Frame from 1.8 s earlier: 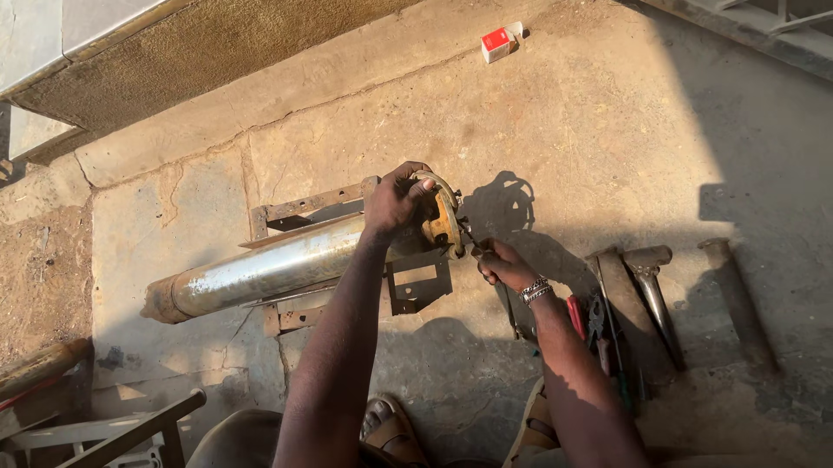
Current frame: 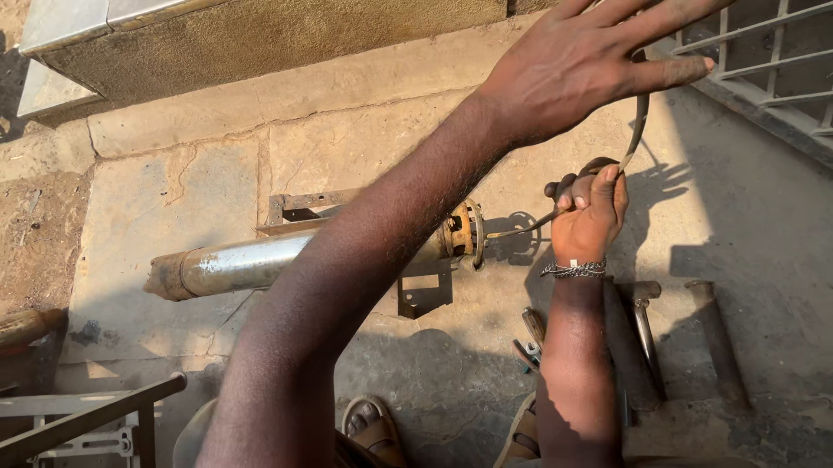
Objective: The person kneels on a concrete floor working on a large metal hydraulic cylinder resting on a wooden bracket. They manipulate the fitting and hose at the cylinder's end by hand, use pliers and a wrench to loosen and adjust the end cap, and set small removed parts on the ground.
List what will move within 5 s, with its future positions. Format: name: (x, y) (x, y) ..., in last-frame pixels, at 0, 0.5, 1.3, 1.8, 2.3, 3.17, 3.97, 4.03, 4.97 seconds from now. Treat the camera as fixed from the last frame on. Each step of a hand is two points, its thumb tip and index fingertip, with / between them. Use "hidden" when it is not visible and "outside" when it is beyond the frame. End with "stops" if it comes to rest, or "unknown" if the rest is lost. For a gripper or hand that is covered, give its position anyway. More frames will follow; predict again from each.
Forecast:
steel cylinder with rusty ends: (293, 257) (316, 265) (325, 270) (325, 270) (325, 270) (325, 270) (301, 269) (301, 270) (284, 270)
flat yellowish cable: (638, 130) (475, 227) (515, 222) (484, 170) (645, 161) (642, 192) (557, 255) (559, 254) (352, 101)
brass sleeve nut: hidden (482, 281) (482, 281) (482, 281) (482, 281) (482, 281) (476, 318) (493, 321) (598, 239)
left hand: (614, 86)/(675, 62) (450, 216)/(441, 205) (484, 206)/(502, 196) (440, 136)/(436, 134) (515, 180)/(546, 111) unknown
right hand: (611, 177)/(587, 183) (479, 252)/(477, 269) (498, 213)/(512, 182) (509, 214)/(523, 183) (660, 223)/(667, 210) (597, 234)/(650, 233) (463, 301)/(469, 301) (483, 321)/(489, 321) unknown

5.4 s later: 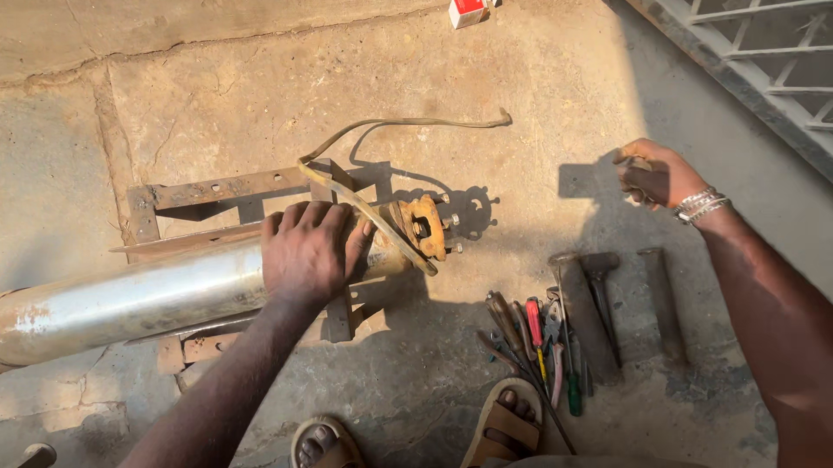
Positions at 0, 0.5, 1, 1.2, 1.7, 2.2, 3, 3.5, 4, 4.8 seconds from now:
steel cylinder with rusty ends: (176, 292) (187, 303) (229, 283) (226, 276) (193, 277) (179, 280) (196, 277) (221, 273) (296, 256) (296, 256)
flat yellowish cable: (312, 159) (312, 159) (312, 159) (312, 159) (312, 159) (312, 159) (312, 159) (312, 159) (441, 109) (546, 115)
small red and white box: (467, 12) (471, 11) (482, 28) hidden hidden hidden hidden hidden hidden hidden
brass sleeve nut: (635, 165) (508, 123) (345, 68) (265, 42) (501, 79) (501, 223) (484, 147) stops
red-handled screwdriver: (535, 328) (535, 328) (535, 328) (535, 328) (535, 328) (535, 328) (543, 309) (632, 253) (638, 254) (623, 261)
long wooden-handled screwdriver: (510, 331) (510, 331) (510, 331) (510, 331) (510, 331) (510, 331) (525, 302) (609, 248) (620, 251) (586, 257)
pink-handled pliers: (554, 344) (554, 344) (554, 344) (554, 344) (554, 344) (554, 344) (559, 314) hidden hidden (647, 281)
blue-handled tool: (501, 354) (501, 354) (501, 354) (501, 354) (501, 354) (501, 354) (504, 342) (590, 293) (597, 287) hidden
metal-handled hammer: (603, 296) (603, 296) (603, 296) (603, 296) (603, 296) (603, 296) (603, 296) (646, 237) (655, 249) (669, 269)
rusty flat metal bar: (586, 319) (586, 319) (586, 319) (586, 319) (586, 319) (586, 319) (586, 319) (675, 270) (692, 260) (704, 274)
rusty metal pipe: (664, 308) (664, 308) (664, 308) (664, 308) (664, 308) (664, 308) (664, 308) (694, 296) (710, 305) (728, 334)
left hand: (365, 229)/(342, 210) (358, 262)/(343, 229) (367, 240)/(351, 216) (363, 233)/(346, 210) (362, 237)/(347, 210) (377, 210)/(351, 188) (390, 222)/(348, 177) (380, 235)/(352, 205) (526, 233)/(490, 207) (527, 261)/(519, 218)
right hand: (629, 174)/(626, 165) (467, 58)/(455, 23) (459, 45)/(466, 23) (292, 70)/(267, 62) (522, 63)/(515, 67) (508, 211)/(505, 200) (515, 332)/(501, 312) (605, 292)/(586, 270) (614, 295)/(620, 273) (592, 296)/(602, 285)

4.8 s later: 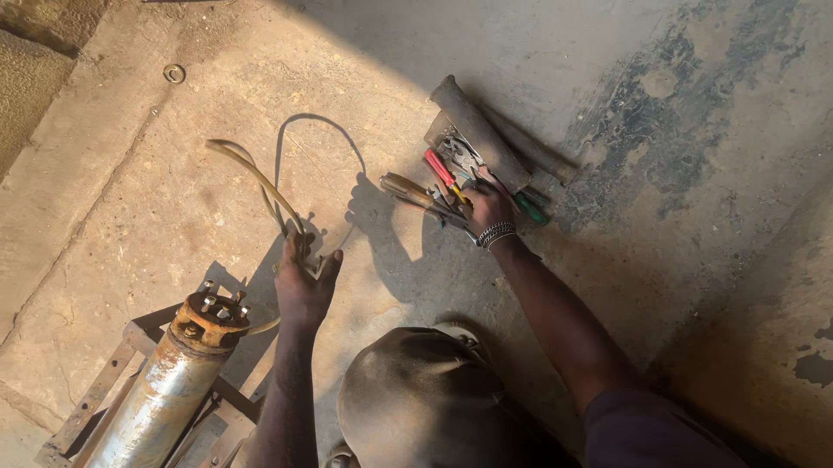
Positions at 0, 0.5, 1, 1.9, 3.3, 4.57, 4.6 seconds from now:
steel cylinder with rusty ends: (154, 409) (134, 441) (131, 451) outside outside outside outside
flat yellowish cable: (234, 151) (223, 203) stops
silver open-ended wrench: (458, 159) (458, 159) (476, 192) (303, 177) (140, 310) (137, 338) (143, 325)
pink-handled pliers: (465, 169) (470, 169) (483, 215) (483, 215) hidden hidden hidden
left hand: (335, 254)/(301, 230) (175, 345)/(156, 341) (181, 349)/(170, 340) (249, 332)/(191, 298) (249, 315)/(194, 290) (246, 332)/(195, 291) (246, 331)/(195, 291)
right hand: (463, 206)/(462, 192) (491, 189)/(495, 164) (506, 214)/(519, 199) (343, 150)/(345, 151) (123, 241)/(151, 259) (168, 222)/(195, 244) (154, 214)/(182, 237)

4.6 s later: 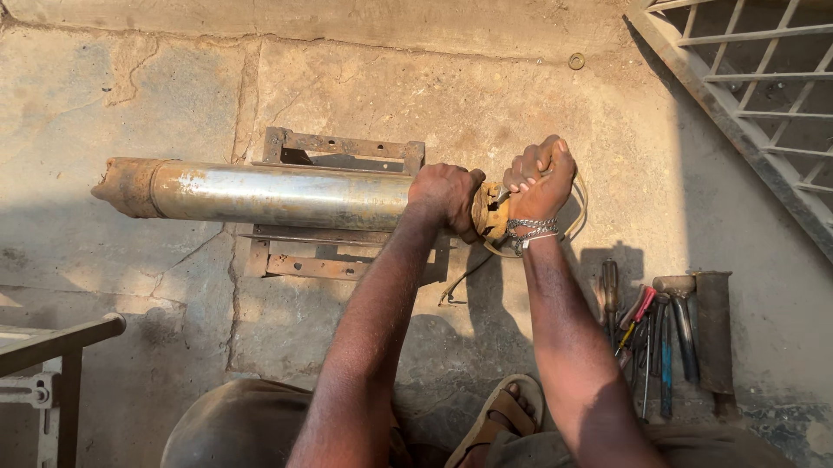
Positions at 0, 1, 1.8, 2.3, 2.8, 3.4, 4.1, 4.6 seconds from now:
silver open-ended wrench: (508, 192) (496, 193) (504, 165) (498, 163) (504, 156) (507, 162) (498, 224) (513, 221)
right hand: (563, 145)/(545, 169) (510, 153)/(505, 169) (507, 144)/(495, 152) (493, 163)/(487, 164) (503, 140)/(497, 151) (501, 154)/(498, 161) (501, 197)/(498, 195) (508, 200)/(500, 199)

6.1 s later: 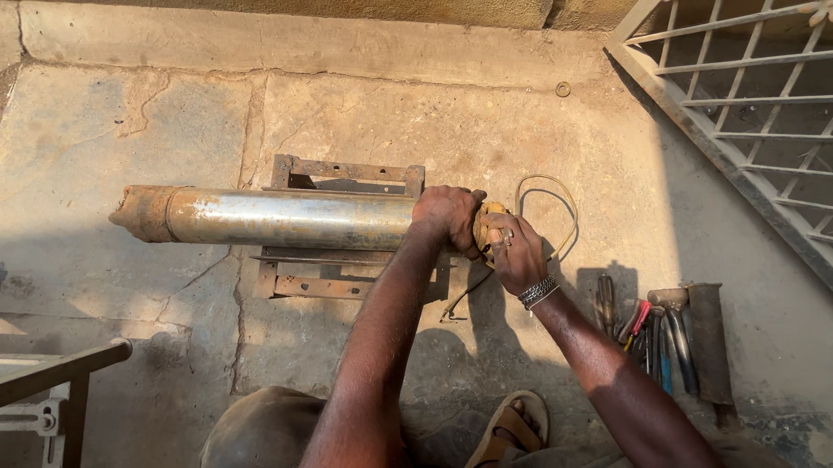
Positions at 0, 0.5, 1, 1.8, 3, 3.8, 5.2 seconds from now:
silver open-ended wrench: (505, 235) (515, 226) (504, 229) (493, 244) (543, 228) (521, 229) (497, 235)
left hand: (473, 266)/(474, 204) (473, 265)/(472, 206) (469, 269)/(467, 210) (467, 275)/(463, 214) (474, 272)/(469, 211) (475, 270)/(469, 213) (468, 272)/(461, 217)
right hand: (500, 217)/(498, 217) (512, 216)/(504, 225) (495, 237)/(495, 240) (485, 251)/(481, 245) (511, 223)/(512, 217) (507, 224)/(509, 218) (475, 245)/(471, 232)

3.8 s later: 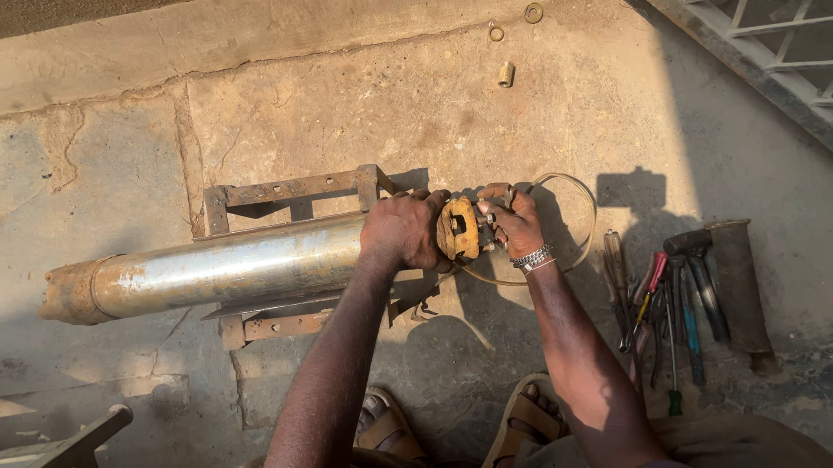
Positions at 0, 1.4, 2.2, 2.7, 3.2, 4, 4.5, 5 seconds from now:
silver open-ended wrench: (505, 199) (478, 212) (482, 211) (519, 193) (471, 165) (493, 160) (486, 165) (462, 159)
left hand: (456, 269)/(438, 200) (448, 271)/(431, 206) (452, 273)/(435, 206) (455, 274)/(437, 205) (450, 268)/(443, 204) (462, 257)/(452, 178) (458, 257)/(445, 192) (451, 258)/(441, 196)
right hand: (488, 197)/(489, 189) (456, 230)/(450, 213) (460, 230)/(455, 219) (508, 187)/(496, 198) (450, 133)/(469, 175) (478, 127)/(483, 168) (471, 138)/(480, 172) (447, 156)/(470, 170)

